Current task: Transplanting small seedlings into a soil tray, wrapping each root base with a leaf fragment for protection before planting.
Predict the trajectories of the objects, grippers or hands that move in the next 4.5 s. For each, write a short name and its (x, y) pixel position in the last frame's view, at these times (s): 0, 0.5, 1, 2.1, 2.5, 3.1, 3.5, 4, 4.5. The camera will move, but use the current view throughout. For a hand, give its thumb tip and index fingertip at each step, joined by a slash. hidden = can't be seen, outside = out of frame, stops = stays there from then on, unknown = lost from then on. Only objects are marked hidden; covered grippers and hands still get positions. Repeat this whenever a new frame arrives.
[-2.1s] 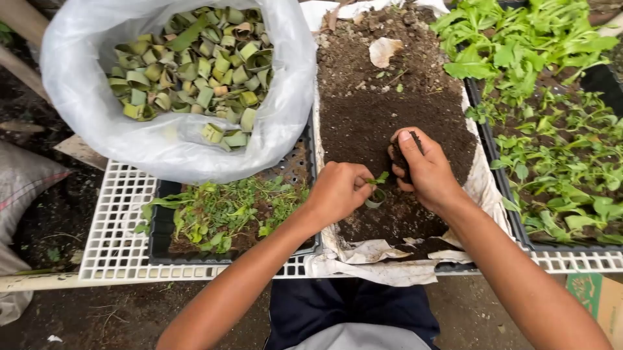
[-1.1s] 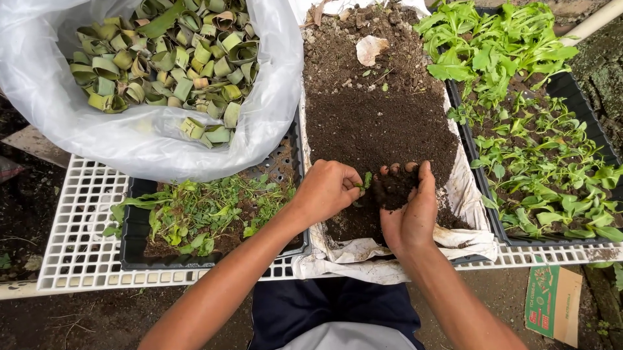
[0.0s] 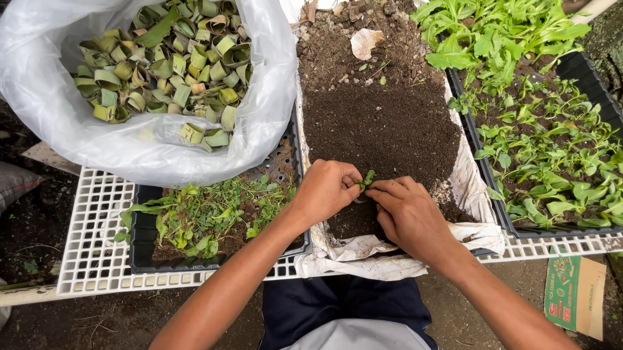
small green seedling: (365, 181) (365, 179) (359, 174) (359, 177) (355, 185) (348, 186) stops
left hand: (360, 185)/(361, 186) (361, 187)/(360, 187) (354, 185)/(357, 178) (350, 177)/(353, 178) (345, 188)/(353, 187) (357, 191)/(364, 179) (353, 185)/(362, 177) stops
right hand: (380, 206)/(369, 196) (379, 199)/(372, 180) (370, 202)/(369, 172) (366, 207)/(373, 177) (363, 198)/(365, 188) (361, 196)/(362, 192) (362, 210)/(375, 169) (384, 191)/(380, 184) (380, 192)/(367, 172)

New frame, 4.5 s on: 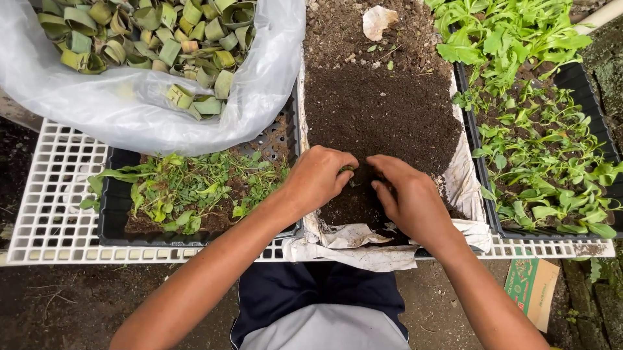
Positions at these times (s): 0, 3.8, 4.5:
right hand: (377, 183)/(366, 160) (493, 58)/(479, 54) (362, 154)/(353, 142)

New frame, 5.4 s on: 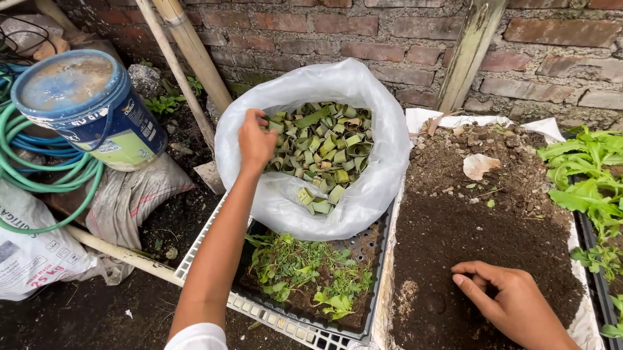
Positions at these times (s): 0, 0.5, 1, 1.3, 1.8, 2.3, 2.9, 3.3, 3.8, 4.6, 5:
rolled green leaf ring: hidden hidden hidden hidden (308, 156) (396, 254) (371, 279) (388, 295) (416, 322) (450, 315) (448, 309)
left hand: (276, 132)/(268, 121) (304, 157)/(307, 164) (267, 149)/(273, 137) (291, 170)/(295, 169) (306, 143)/(306, 149) (392, 256)/(389, 256) (364, 286)/(365, 279) (383, 297)/(382, 292) (410, 317)/(404, 316) (442, 317)/(440, 315) (443, 315)/(445, 316)
right hand: (459, 281)/(452, 273) (461, 274)/(456, 271) (464, 276)/(459, 271) (464, 277)/(459, 271) (456, 277)/(450, 271) (439, 281)/(442, 263) (427, 312)/(428, 258) (418, 297)/(421, 248) (438, 260)/(459, 212) (478, 255)/(490, 205) (429, 264)/(439, 225)

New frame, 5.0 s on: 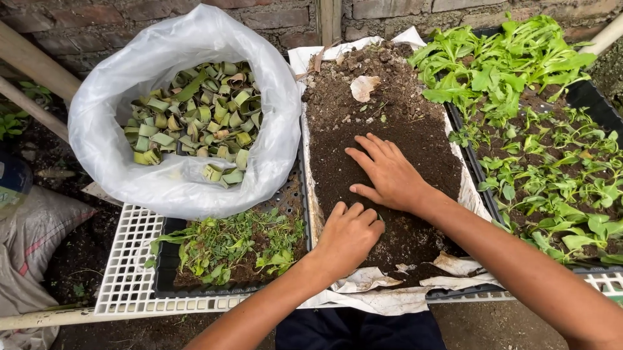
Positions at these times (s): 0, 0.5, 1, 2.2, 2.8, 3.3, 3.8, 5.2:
rolled green leaf ring: (376, 223) (374, 218) hidden (371, 244) hidden hidden hidden (371, 224)
left hand: (373, 229)/(375, 230) (366, 256)/(383, 233) (365, 238)/(373, 234) (364, 254)/(363, 253) (374, 247)/(366, 234) (346, 247)/(362, 239) (349, 245)/(364, 232) (361, 232)/(370, 230)
right hand: (350, 191)/(348, 154) (340, 187)/(320, 129) (352, 163)/(342, 129) (400, 127)/(394, 117) (369, 148)/(356, 140) (414, 120)/(395, 108) (368, 156)/(380, 124) (387, 187)/(376, 164)

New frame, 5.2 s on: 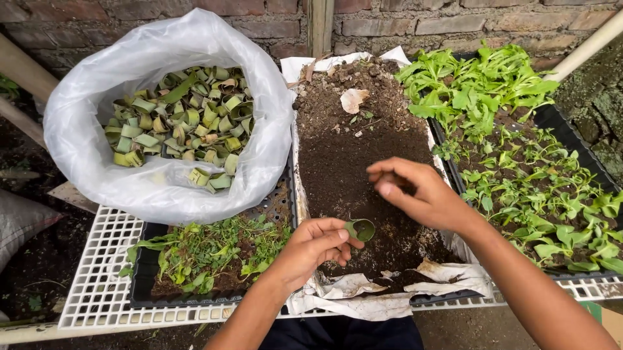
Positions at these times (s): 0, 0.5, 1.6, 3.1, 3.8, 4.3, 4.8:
rolled green leaf ring: (361, 229) (368, 221) (348, 215) stops
slender long-leaved seedling: hidden hidden hidden (187, 227) (245, 209) (251, 213) hidden
left hand: (351, 238)/(360, 235) (349, 250)/(355, 240) (209, 259)/(210, 262) (187, 238)/(192, 234) (203, 242)/(199, 225) (249, 217)/(254, 205) (216, 271)/(219, 252)
right hand: (378, 193)/(367, 171) (367, 241)/(361, 217) (356, 213)/(353, 196) (322, 232)/(313, 209) (264, 198)/(255, 197) (284, 216)/(276, 213) (309, 224)/(300, 219)

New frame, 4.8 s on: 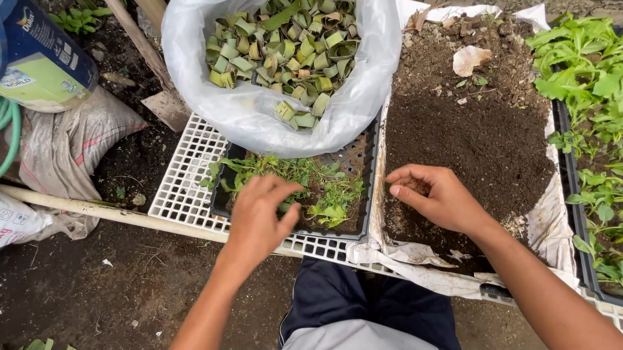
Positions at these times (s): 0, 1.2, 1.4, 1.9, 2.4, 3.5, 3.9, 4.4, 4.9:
tiny leafy seedling: hidden hidden hidden (325, 171) (348, 180) (396, 187) (415, 190) (397, 218) hidden
left hand: (294, 206)/(299, 190) (321, 204)/(326, 194) (317, 193)/(322, 191) (314, 173)/(319, 165) (339, 179)/(335, 152) (381, 201)/(389, 177) (328, 199)/(337, 191) (326, 152)/(330, 142) (325, 156)/(328, 144)
right hand: (396, 186)/(386, 179) (415, 189)/(406, 182) (415, 190)/(408, 182) (371, 199)/(366, 178) (361, 184)/(358, 176) (390, 196)/(382, 195) (434, 192)/(427, 185) (406, 222)/(390, 204) (347, 185)/(353, 138)

